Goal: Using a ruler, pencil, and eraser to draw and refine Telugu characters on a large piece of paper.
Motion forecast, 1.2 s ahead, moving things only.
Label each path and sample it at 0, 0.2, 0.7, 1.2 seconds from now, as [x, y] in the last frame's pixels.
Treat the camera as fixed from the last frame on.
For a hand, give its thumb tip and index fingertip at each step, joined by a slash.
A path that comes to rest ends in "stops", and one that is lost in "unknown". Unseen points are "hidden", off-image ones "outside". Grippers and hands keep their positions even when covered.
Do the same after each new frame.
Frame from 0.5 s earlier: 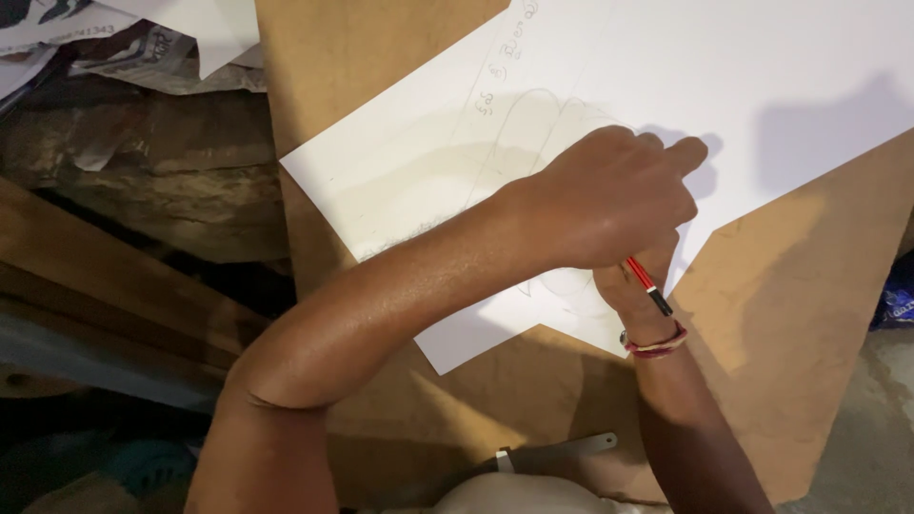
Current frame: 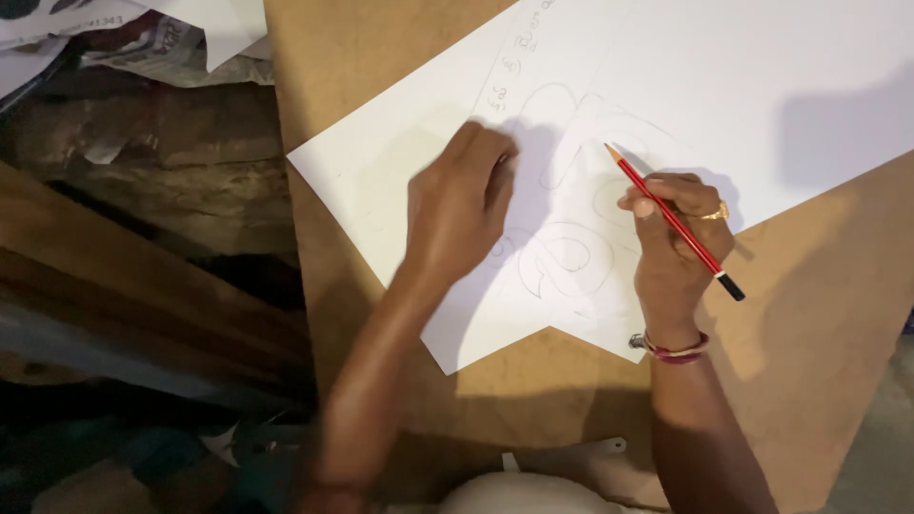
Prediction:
left hand: [517, 166]/[517, 159] [493, 188]/[491, 175] stops

